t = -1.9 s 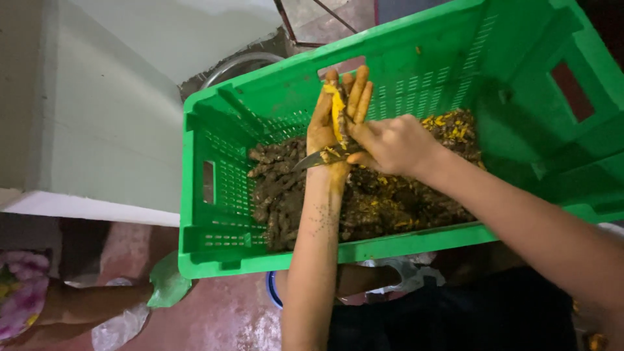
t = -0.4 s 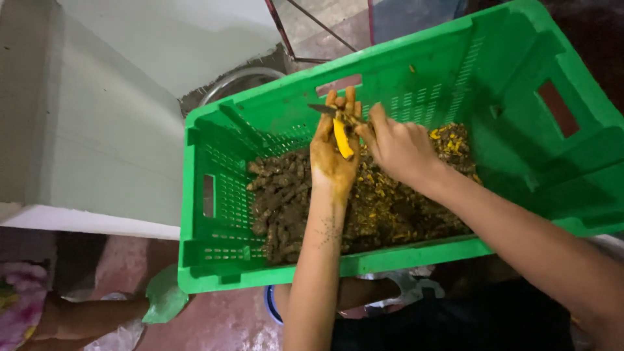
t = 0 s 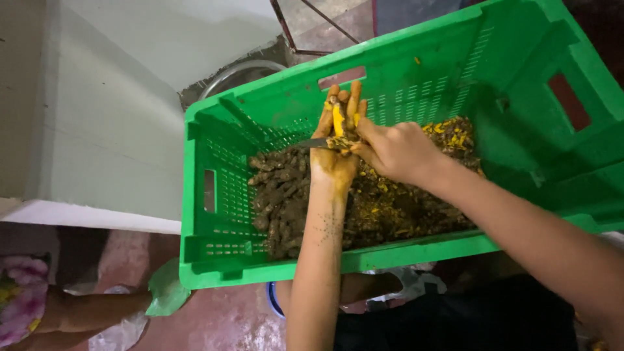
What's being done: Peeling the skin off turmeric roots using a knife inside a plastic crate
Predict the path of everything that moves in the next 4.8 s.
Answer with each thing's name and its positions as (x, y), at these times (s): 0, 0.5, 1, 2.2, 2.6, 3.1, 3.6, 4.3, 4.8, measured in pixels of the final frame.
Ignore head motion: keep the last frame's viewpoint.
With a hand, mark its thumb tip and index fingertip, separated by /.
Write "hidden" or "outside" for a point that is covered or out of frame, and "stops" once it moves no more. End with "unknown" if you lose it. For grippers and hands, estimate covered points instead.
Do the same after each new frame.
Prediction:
small kitchen knife: (333, 143) (339, 117) (330, 162) (324, 151) (319, 161) (326, 152) (335, 121) (332, 143) (332, 131)
partly peeled turmeric root: (339, 120) (344, 127) (334, 125) (321, 126) (320, 129) (333, 122) (336, 131) (333, 120) (335, 127)
left hand: (333, 111)/(335, 88) (326, 101)/(336, 90) (327, 103)/(331, 82) (307, 113)/(306, 93) (306, 109)/(307, 90) (321, 105)/(328, 79) (319, 109)/(326, 90) (324, 106)/(327, 86) (324, 106)/(332, 87)
right hand: (353, 149)/(358, 119) (358, 133)/(366, 109) (350, 163)/(346, 141) (340, 158)/(340, 131) (337, 166)/(347, 141) (352, 155)/(337, 132) (354, 132)/(360, 111) (347, 147)/(343, 120) (351, 138)/(352, 122)

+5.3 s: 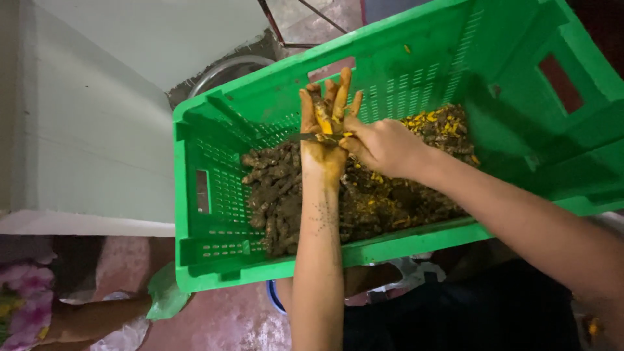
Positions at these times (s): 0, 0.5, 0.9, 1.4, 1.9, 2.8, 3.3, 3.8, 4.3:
small kitchen knife: (324, 137) (338, 123) (327, 141) (331, 114) (327, 150) (332, 124) (327, 133) (323, 139) (365, 139)
partly peeled turmeric root: (323, 117) (326, 123) (328, 115) (334, 126) (324, 123) (323, 117) (327, 117) (328, 126) (314, 130)
left hand: (301, 94)/(316, 83) (301, 97)/(325, 93) (302, 98)/(326, 93) (313, 100)/(330, 99) (305, 106)/(321, 102) (302, 95)/(320, 77) (314, 93)/(330, 77) (310, 110)/(323, 106) (297, 106)/(306, 94)
right hand: (344, 142)/(343, 129) (350, 126)/(350, 114) (345, 142)/(344, 135) (348, 127)/(357, 106) (346, 151)/(347, 138) (348, 130)/(337, 127) (350, 139)/(337, 135) (352, 149)/(337, 144) (366, 143)/(371, 125)

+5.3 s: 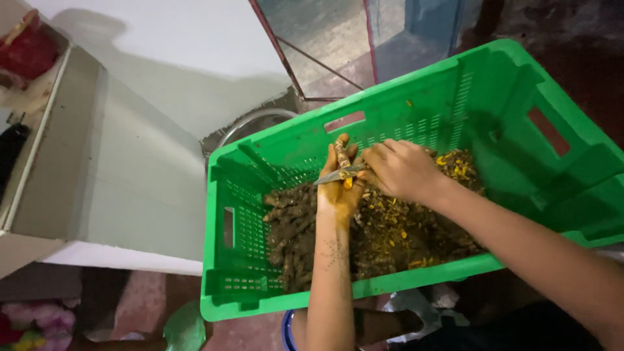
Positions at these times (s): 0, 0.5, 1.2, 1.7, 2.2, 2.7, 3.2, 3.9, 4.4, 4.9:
small kitchen knife: (345, 173) (367, 127) (354, 167) (370, 131) (358, 165) (383, 147) (404, 129) (375, 162) stops
partly peeled turmeric root: (344, 166) (353, 166) (352, 162) (358, 169) (362, 166) (362, 165) (365, 168) (374, 155) (376, 152) (379, 152)
left hand: (330, 146)/(344, 137) (348, 149)/(361, 144) (351, 159)/(358, 162) (355, 160)/(362, 165) (355, 159)/(364, 163) (356, 156)/(368, 163) (362, 159)/(373, 167) (377, 161)/(379, 150) (380, 165)/(386, 150) (385, 169)/(388, 159)
right hand: (358, 173)/(368, 158) (385, 137)/(395, 135) (370, 172)/(361, 158) (385, 149)/(385, 141) (375, 173)/(368, 161) (397, 155)/(394, 147) (413, 141)/(421, 138) (392, 168)/(390, 157) (392, 161)/(388, 145) (394, 168)/(386, 155)

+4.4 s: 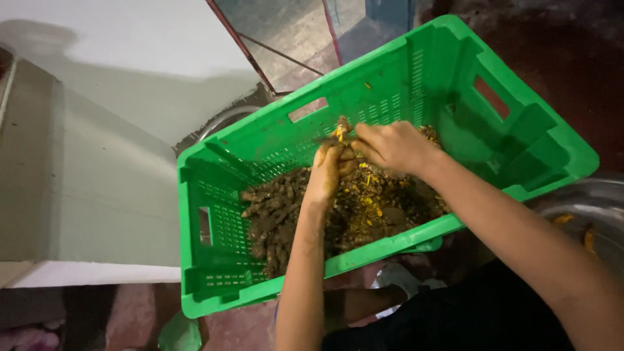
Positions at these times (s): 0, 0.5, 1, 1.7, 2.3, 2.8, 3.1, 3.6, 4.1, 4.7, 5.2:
small kitchen knife: (339, 141) (339, 146) (339, 139) (337, 140) (357, 114) (359, 111) (344, 134) (378, 119) (336, 154) (357, 121) (346, 139)
left hand: (346, 147)/(350, 132) (350, 150)/(352, 140) (343, 143)/(343, 128) (339, 141)/(341, 141) (336, 139)/(347, 143) (341, 140)/(354, 147) (343, 138)/(351, 148) (341, 143)/(348, 142) (342, 162)/(344, 157) (347, 157)/(350, 154) (345, 152)/(342, 149)
right hand: (356, 141)/(352, 127) (359, 149)/(351, 137) (355, 142)/(352, 124) (355, 143)/(349, 130) (372, 124)/(371, 121) (377, 120)/(372, 116) (363, 138)/(356, 130) (379, 123)/(388, 123) (355, 157)/(350, 148) (366, 130)/(375, 123) (359, 143)/(363, 139)

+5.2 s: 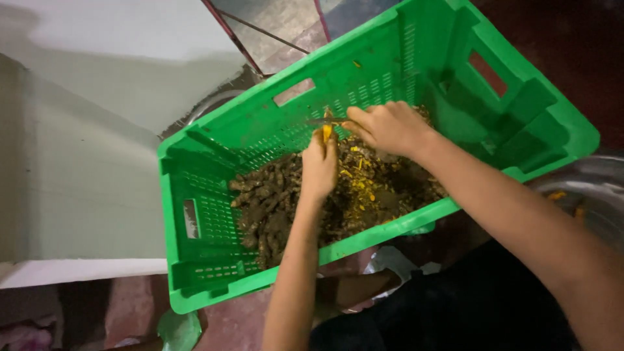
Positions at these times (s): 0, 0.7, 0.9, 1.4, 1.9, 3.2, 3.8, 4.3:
small kitchen knife: (333, 121) (326, 133) (330, 129) (327, 137) (350, 93) (336, 99) (323, 128) (326, 122)
left hand: (333, 136)/(331, 132) (330, 137)/(330, 145) (331, 133)/(333, 141) (332, 138)/(335, 129) (332, 135)/(332, 132) (323, 135)/(319, 129) (326, 135)/(322, 121) (324, 130)/(326, 128)
right hand: (347, 125)/(352, 120) (342, 136)/(340, 127) (343, 130)/(343, 120) (342, 140)/(342, 129) (355, 103)/(369, 100) (348, 109)/(360, 104) (338, 133)/(346, 123) (342, 127)/(348, 119)

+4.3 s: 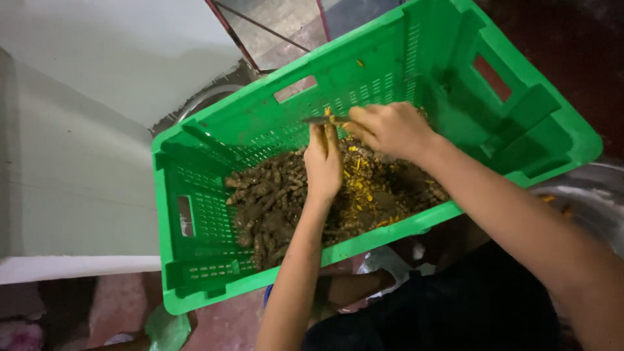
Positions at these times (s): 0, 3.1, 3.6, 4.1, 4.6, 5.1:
small kitchen knife: (331, 120) hidden hidden hidden (318, 71) (316, 93)
left hand: (331, 128)/(332, 125) (266, 169)/(264, 176) (281, 180)/(278, 177) (278, 157)/(285, 164) (279, 106)/(295, 125) (288, 97)/(305, 87)

